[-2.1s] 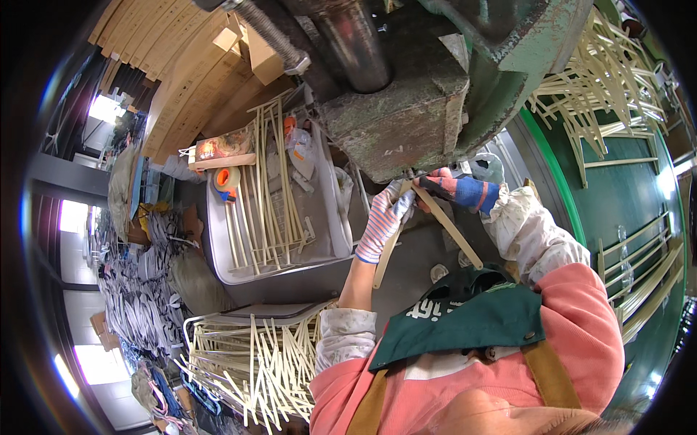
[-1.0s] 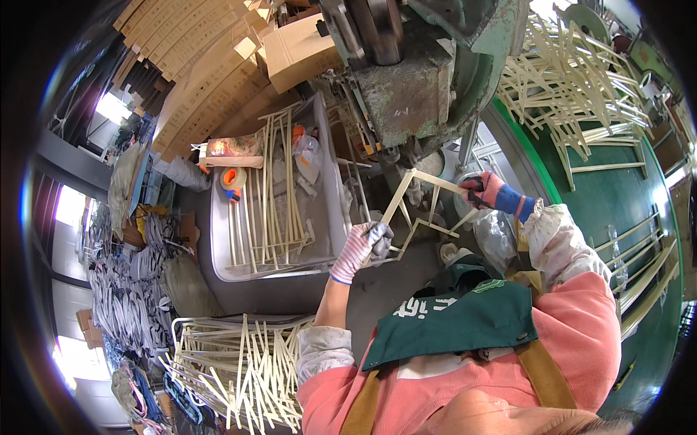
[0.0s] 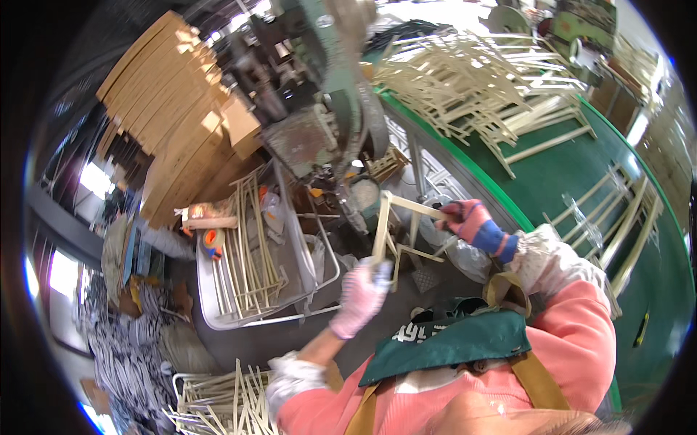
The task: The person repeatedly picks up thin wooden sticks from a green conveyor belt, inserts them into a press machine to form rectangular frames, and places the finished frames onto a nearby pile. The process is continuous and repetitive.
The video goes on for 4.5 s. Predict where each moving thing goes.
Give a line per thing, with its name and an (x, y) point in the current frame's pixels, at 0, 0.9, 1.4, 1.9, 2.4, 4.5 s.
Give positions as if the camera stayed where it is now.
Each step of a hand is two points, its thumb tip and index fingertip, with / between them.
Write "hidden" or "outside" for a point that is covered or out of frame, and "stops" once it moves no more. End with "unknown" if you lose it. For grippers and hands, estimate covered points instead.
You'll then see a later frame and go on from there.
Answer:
cream hinged stick frame: (405, 226) (539, 194) (473, 35) (427, 29) (426, 34) hidden
cream hinged stick frame: (633, 234) (633, 234) (633, 234) (633, 234) (633, 234) (599, 242)
left hand: (396, 268)/(390, 266) (586, 236)/(583, 233) (526, 135)/(536, 122) (468, 170)/(474, 159) (462, 185)/(466, 175) (616, 226)/(611, 181)
right hand: (441, 224)/(444, 218) (604, 307)/(614, 271) (509, 91)/(507, 81) (424, 38)/(432, 36) (414, 41)/(416, 41) unknown

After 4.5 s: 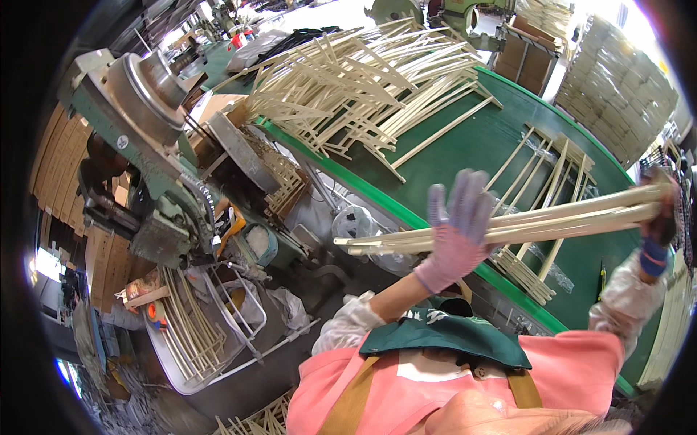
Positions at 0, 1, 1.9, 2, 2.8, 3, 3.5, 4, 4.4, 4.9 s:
cream hinged stick frame: (517, 226) (337, 307) (346, 317) (353, 312) (285, 274) (287, 273) (292, 280) (292, 287) (293, 286) (289, 296)
left hand: (513, 239)/(492, 192) (266, 272)/(311, 273) (206, 375)/(217, 364) (215, 369)/(224, 359) (230, 266)/(230, 275) (234, 262)/(233, 270) (232, 260)/(235, 266) (233, 260)/(231, 261) (237, 262)/(236, 265) (239, 287)/(235, 280)
right hand: (651, 190)/(651, 168) (336, 300)/(313, 299) (443, 190)/(438, 189) (455, 177)/(450, 175) (273, 266)/(274, 265) (268, 270)/(269, 271) (272, 273)/(273, 274) (272, 241)/(273, 240) (271, 246)/(272, 245) (271, 251)/(271, 250)

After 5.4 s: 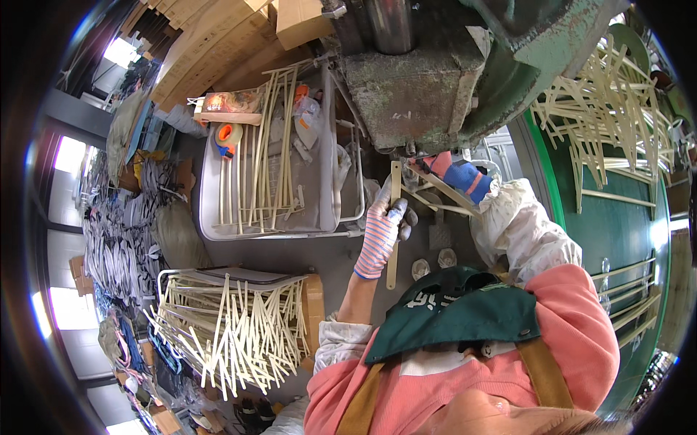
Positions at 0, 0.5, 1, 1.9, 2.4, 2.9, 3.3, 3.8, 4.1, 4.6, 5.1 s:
cream hinged stick frame: (417, 207) (417, 202) (416, 214) (414, 195) (408, 203) (337, 283) (326, 312) (362, 326) (394, 330) (427, 224) (424, 207)
left hand: (404, 203)/(402, 180) (409, 192)/(404, 164) (410, 195)/(409, 167) (382, 211)/(384, 219) (376, 209)/(377, 212) (244, 298)/(234, 288) (204, 382)/(192, 364) (223, 377)/(227, 373) (334, 336)/(334, 324) (409, 183)/(409, 197) (417, 166)/(410, 180)
right hand: (417, 159)/(410, 154) (436, 191)/(427, 161) (434, 188)/(413, 160) (451, 197)/(445, 197) (447, 200)/(439, 202) (473, 201)/(470, 205) (438, 215)/(427, 209) (496, 232)/(484, 234) (435, 285)/(429, 279) (441, 193)/(437, 186) (439, 166)/(434, 165)

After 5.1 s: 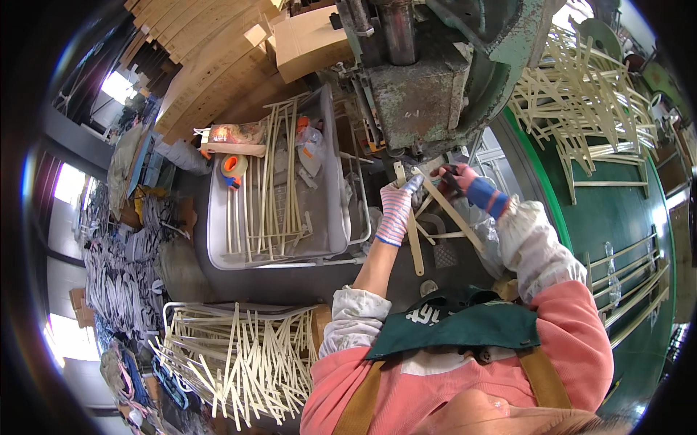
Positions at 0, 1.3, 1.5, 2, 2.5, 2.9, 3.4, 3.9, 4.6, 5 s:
left hand: (420, 176)/(415, 189) (416, 192)/(418, 191) (415, 194)/(414, 183) (416, 189)/(416, 179) (412, 186)/(415, 177) (414, 185)/(416, 176) (409, 185)/(409, 187) (410, 180)/(414, 182) (410, 182)/(413, 175) (415, 184)/(419, 179)
right hand: (439, 177)/(434, 177) (427, 174)/(428, 174) (420, 176)/(418, 177) (420, 184)/(415, 180) (421, 170)/(412, 180) (428, 169)/(413, 180) (427, 179)/(412, 177) (424, 176)/(420, 183) (423, 179)/(427, 188) (419, 172)/(417, 180)

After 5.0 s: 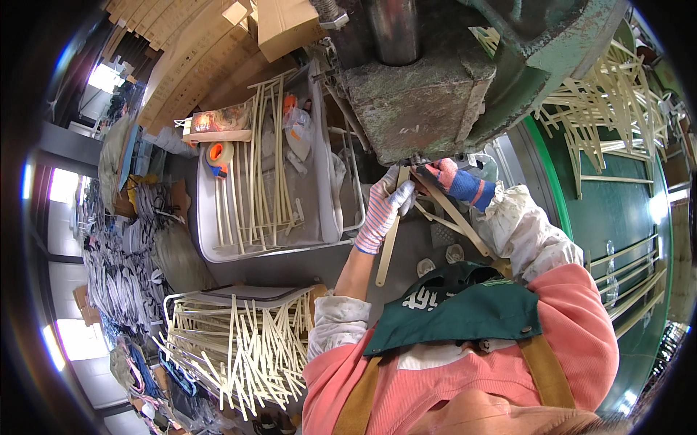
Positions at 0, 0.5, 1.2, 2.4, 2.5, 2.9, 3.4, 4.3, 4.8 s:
cream hinged stick frame: (419, 215) (416, 215) (416, 212) (419, 205) (419, 205) (418, 200) (475, 271) (613, 286) (662, 98)
left hand: (412, 184)/(416, 177) (414, 177)/(420, 177) (412, 181)/(418, 185) (377, 226)/(383, 238) (377, 228)/(381, 239) (370, 229)/(367, 234) (422, 288)/(410, 276) (630, 315)/(629, 309) (680, 263)/(694, 261)
right hand: (417, 163)/(414, 171) (419, 176)/(409, 177) (417, 185)/(422, 171) (465, 200)/(460, 190) (466, 200)/(460, 189) (462, 213)/(468, 202) (541, 261)/(546, 248) (614, 393)/(653, 373) (665, 162)/(665, 156)

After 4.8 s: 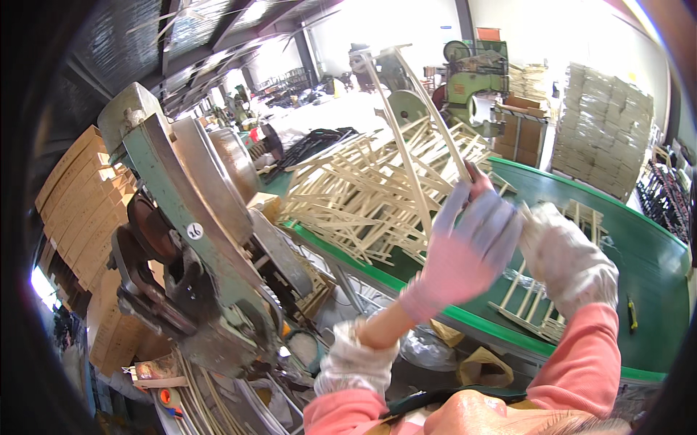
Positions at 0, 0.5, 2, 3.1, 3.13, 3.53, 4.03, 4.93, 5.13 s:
cream hinged stick frame: (419, 147) (381, 144) hidden hidden hidden hidden hidden hidden hidden
cream hinged stick frame: (580, 234) (580, 234) (580, 234) (580, 234) (574, 247) (601, 224) (627, 212) (393, 388) (382, 395)
left hand: (502, 242)/(509, 221) (374, 320)/(372, 313) (357, 409)/(355, 408) (428, 348)/(428, 346) (436, 346)/(437, 344) (502, 330)/(501, 327) (618, 292)/(622, 248) (381, 364)/(383, 361) (351, 375)/(359, 376)
right hand: (462, 185)/(460, 180) (391, 136)/(393, 132) (313, 357)/(306, 357) (534, 326)/(545, 312) (547, 334)/(559, 321) (593, 302)/(592, 300) unknown

